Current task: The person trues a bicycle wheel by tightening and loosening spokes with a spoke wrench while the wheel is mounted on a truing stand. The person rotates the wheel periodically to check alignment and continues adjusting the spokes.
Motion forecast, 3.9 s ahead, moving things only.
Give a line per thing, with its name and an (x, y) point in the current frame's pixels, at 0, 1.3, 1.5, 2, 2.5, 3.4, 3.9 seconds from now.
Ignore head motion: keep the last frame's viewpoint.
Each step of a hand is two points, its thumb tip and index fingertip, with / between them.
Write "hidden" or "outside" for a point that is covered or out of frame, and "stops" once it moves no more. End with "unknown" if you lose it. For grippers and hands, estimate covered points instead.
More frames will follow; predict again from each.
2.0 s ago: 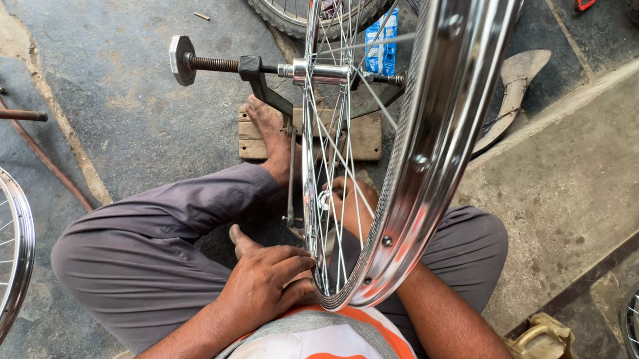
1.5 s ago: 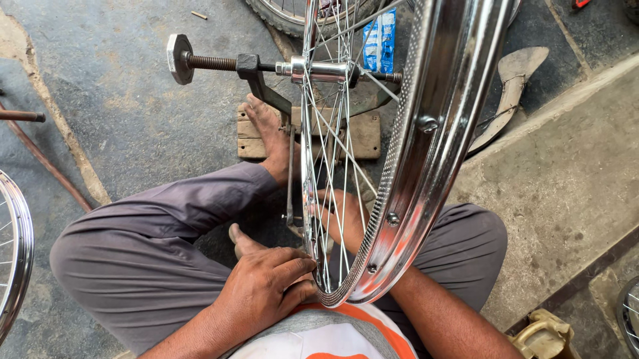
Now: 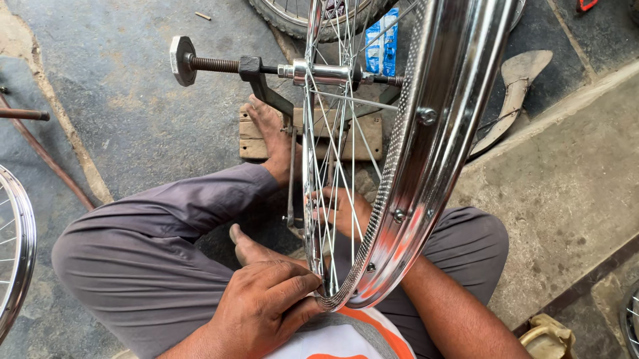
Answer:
small metal spoke wrench: (312, 202) (308, 211) (311, 219) (309, 202) (306, 191) (326, 190) (328, 190)
left hand: (322, 313)/(316, 281) (327, 314)/(320, 282) (330, 321)/(320, 286) (320, 309)/(316, 279) (318, 309)/(314, 280) (309, 284)/(307, 257) (309, 284)/(307, 258)
right hand: (312, 215)/(310, 202) (297, 218)/(294, 204) (316, 231)/(298, 219) (297, 219)/(308, 200) (313, 190)/(309, 179) (332, 186)/(332, 178) (332, 187)/(332, 177)

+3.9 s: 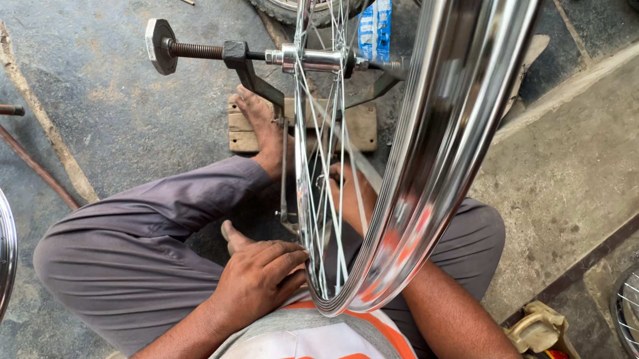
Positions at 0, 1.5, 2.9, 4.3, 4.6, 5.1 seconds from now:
small metal spoke wrench: (323, 182) (329, 184) (314, 190) (303, 197) (320, 187) (308, 193)
right hand: (326, 180)/(326, 169) (330, 183)/(329, 170) (314, 191)/(317, 182) (305, 213)/(299, 205) (320, 190)/(322, 177) (309, 201)/(308, 186)

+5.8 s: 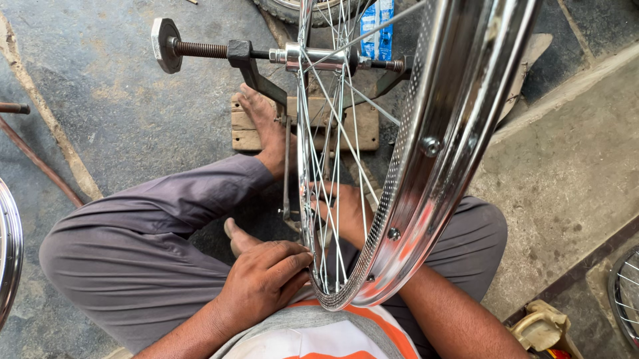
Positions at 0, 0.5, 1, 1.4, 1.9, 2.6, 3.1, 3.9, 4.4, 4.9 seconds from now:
chrome spoked bicycle wheel: (381, 120) (374, 120) (379, 118) (382, 116) (386, 118) (385, 118) (381, 119) (374, 113) (370, 110) (370, 110)
small metal spoke wrench: (309, 197) (305, 202) (321, 177) (302, 197) (305, 199) (305, 189) (322, 173) hidden hidden hidden
left hand: (309, 281)/(308, 258) (305, 271)/(304, 244) (306, 272)/(306, 249) (309, 278)/(308, 253) (308, 276)/(308, 251) (308, 275)/(307, 247) (306, 274)/(305, 251) (287, 190)/(308, 202) (289, 187)/(306, 200) (277, 196)/(282, 206)
right hand: (312, 204)/(309, 186) (311, 206)/(303, 198) (316, 181)/(318, 168) (308, 195)/(299, 187) (306, 203)/(304, 191) (303, 194)/(305, 180) (327, 170)/(324, 161) unknown

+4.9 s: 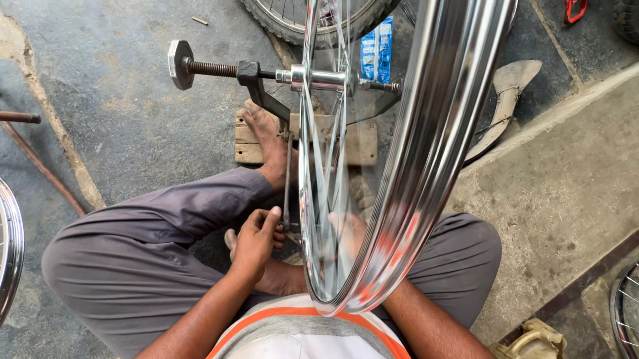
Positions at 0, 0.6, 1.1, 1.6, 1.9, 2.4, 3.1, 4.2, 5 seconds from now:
chrome spoked bicycle wheel: (371, 130) (371, 130) (371, 130) (356, 119) (352, 109) (335, 93) (353, 73) (353, 73) (322, 82)
metal truing stand with screw knobs and wooden base: (294, 137) (294, 137) (294, 137) (294, 137) (294, 137) (294, 137) (294, 137) (349, 142) (340, 139)
left hand: (276, 209)/(282, 219) (282, 219)/(282, 225) (278, 219)/(276, 220) (304, 276)/(303, 258) (302, 276)/(302, 261) (291, 272)/(298, 251) (205, 49)/(206, 81) (250, 109)/(230, 84) (307, 100)/(294, 77)
right hand: (334, 220)/(328, 230) (332, 226)/(327, 231) (330, 224)/(325, 227) (336, 208)/(331, 209) (444, 180)/(441, 178) (485, 231)/(493, 239) (416, 75)/(410, 93) (427, 59)/(427, 62) (443, 91)/(428, 87)

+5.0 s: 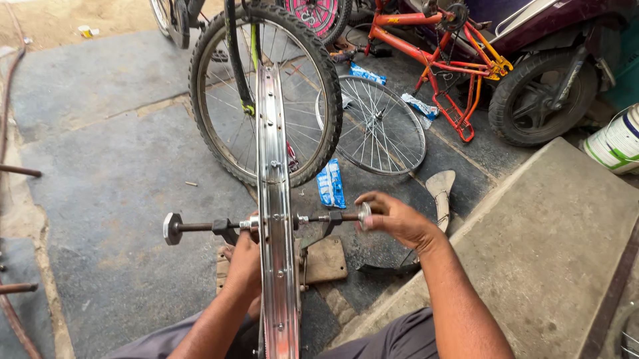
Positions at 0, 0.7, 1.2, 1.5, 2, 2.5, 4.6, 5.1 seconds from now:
chrome spoked bicycle wheel: (276, 221) (243, 220) (244, 223) (274, 216) (475, 119) (519, 130) hidden hidden
metal truing stand with screw knobs and wooden base: (303, 259) (305, 257) (280, 262) stops
left hand: (274, 231)/(264, 214) (264, 231)/(265, 226) (268, 231)/(273, 229) (285, 224)/(270, 203) (462, 141)/(442, 70) (289, 195)/(277, 170) outside outside
right hand: (372, 210)/(364, 207) (371, 204)/(363, 208) (376, 203)/(371, 195) (408, 205)/(402, 198) outside (521, 180)/(557, 151) unknown

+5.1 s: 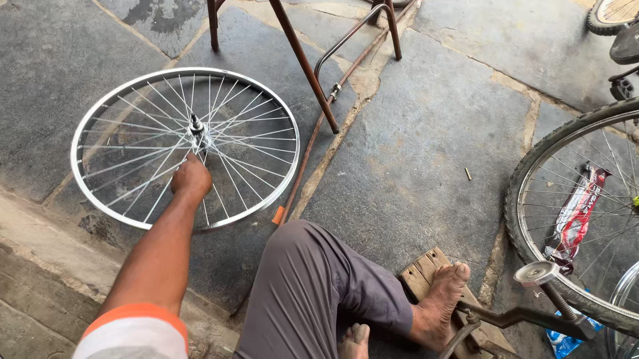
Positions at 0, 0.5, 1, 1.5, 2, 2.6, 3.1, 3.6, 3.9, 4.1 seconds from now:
chrome spoked bicycle wheel: (188, 145) (185, 181) (266, 188) (406, 199) (589, 302) (565, 345) outside outside outside outside
metal truing stand with screw knobs and wooden base: (474, 321) (474, 321) (474, 321) (471, 326) (469, 325) (455, 313) (455, 315) (476, 336) (469, 332) (461, 321)
left hand: (200, 165)/(188, 156) (220, 189)/(174, 159) (495, 333)/(469, 274) (515, 344)/(488, 296) (610, 314)/(601, 284) (557, 332)/(517, 303) (562, 342)/(532, 317) (558, 344)/(524, 316) (554, 341)/(520, 316) (542, 335)/(511, 317)

